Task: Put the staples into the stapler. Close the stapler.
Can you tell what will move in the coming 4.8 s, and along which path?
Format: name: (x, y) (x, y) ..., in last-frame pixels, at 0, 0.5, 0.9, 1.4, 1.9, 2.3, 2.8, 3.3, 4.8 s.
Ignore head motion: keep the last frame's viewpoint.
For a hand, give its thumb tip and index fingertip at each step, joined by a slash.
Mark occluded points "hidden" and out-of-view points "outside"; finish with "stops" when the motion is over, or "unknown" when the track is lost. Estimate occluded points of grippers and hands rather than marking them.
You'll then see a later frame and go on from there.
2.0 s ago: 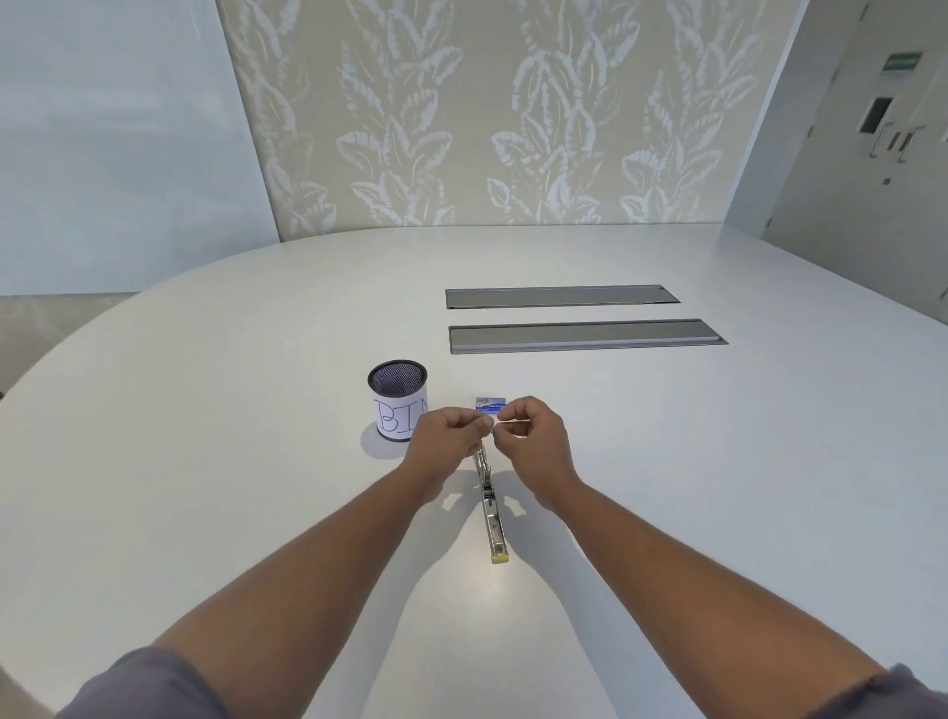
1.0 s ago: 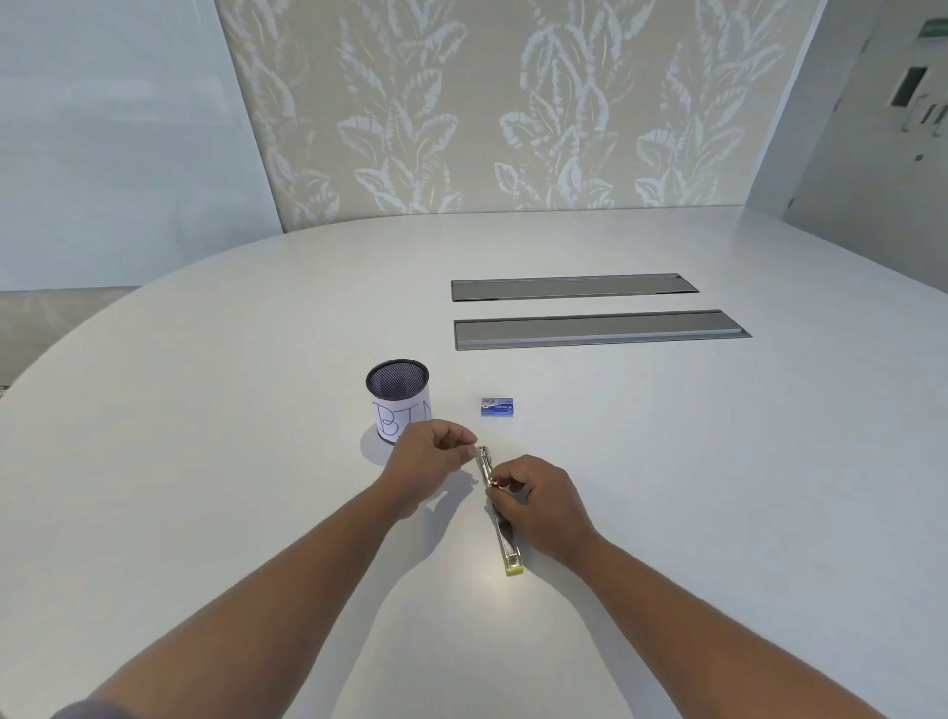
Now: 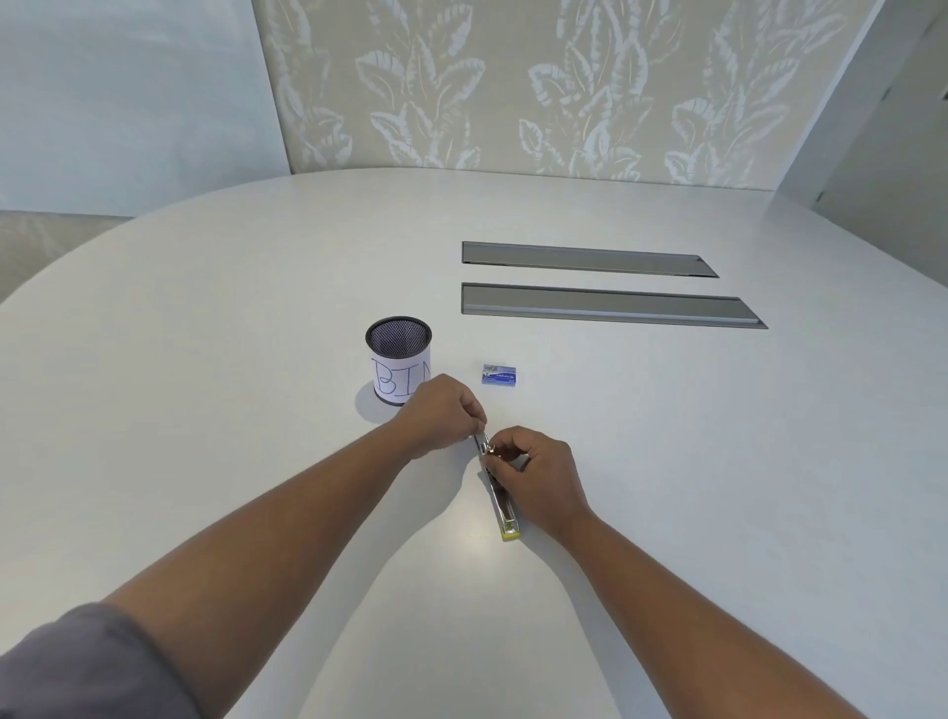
yellow and silver stapler: (496, 486) (496, 486) (493, 478) (491, 480) (492, 479) (489, 482) (489, 483) (492, 485) (501, 445)
left hand: (477, 429)/(483, 430) (482, 434)/(485, 432) (481, 440)/(475, 413) (480, 448)/(475, 421) (476, 431)/(473, 419) (470, 425)/(468, 421) (466, 425)/(467, 419) (465, 425)/(469, 420) (474, 411)/(463, 400)
right hand: (489, 460)/(488, 454) (489, 461)/(489, 454) (488, 460)/(491, 457) (488, 459)/(489, 455) (489, 459)/(489, 458) (486, 461)/(487, 455) (485, 443)/(479, 440) (485, 440)/(484, 450) (496, 458)/(507, 412)

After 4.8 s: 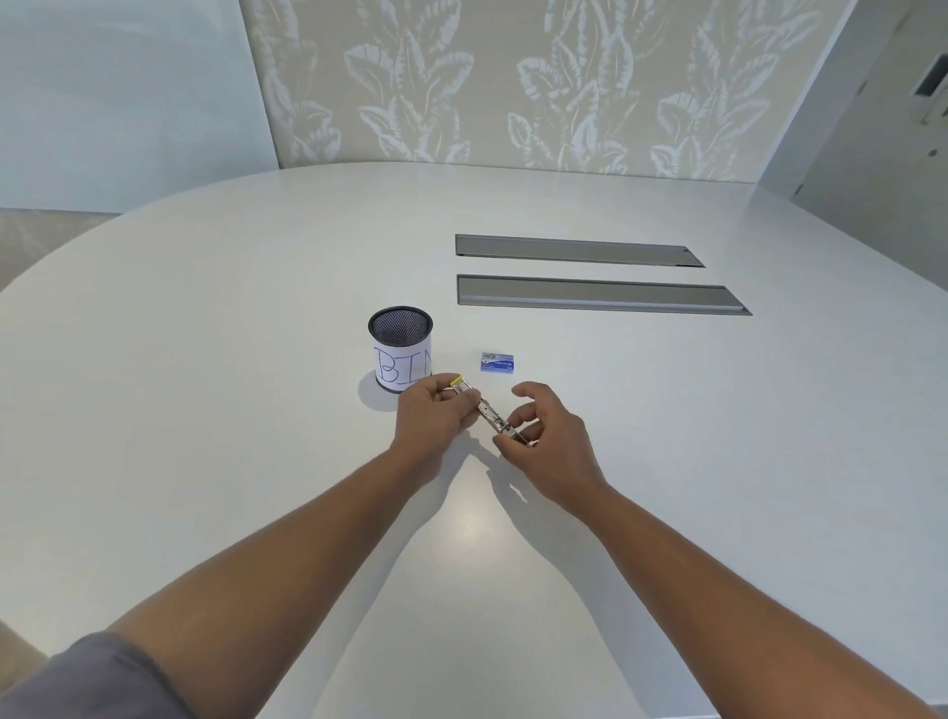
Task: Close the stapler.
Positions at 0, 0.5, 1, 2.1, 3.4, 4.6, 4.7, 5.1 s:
yellow and silver stapler: (504, 427) (498, 413) (479, 401) (492, 408) (493, 402) (497, 402) (498, 404) (493, 421)
left hand: (477, 395)/(465, 385) (462, 391)/(444, 386) (481, 396)/(471, 392) (466, 363)/(479, 390) (486, 351)/(497, 386) (475, 425)/(477, 385) (469, 428)/(473, 387) (465, 440)/(471, 407)
right hand: (499, 439)/(509, 395) (517, 414)/(528, 396) (489, 410)/(487, 372) (467, 424)/(513, 421) (479, 413)/(505, 403) (515, 417)/(508, 386) (520, 418)/(510, 395) (518, 432)/(511, 416)

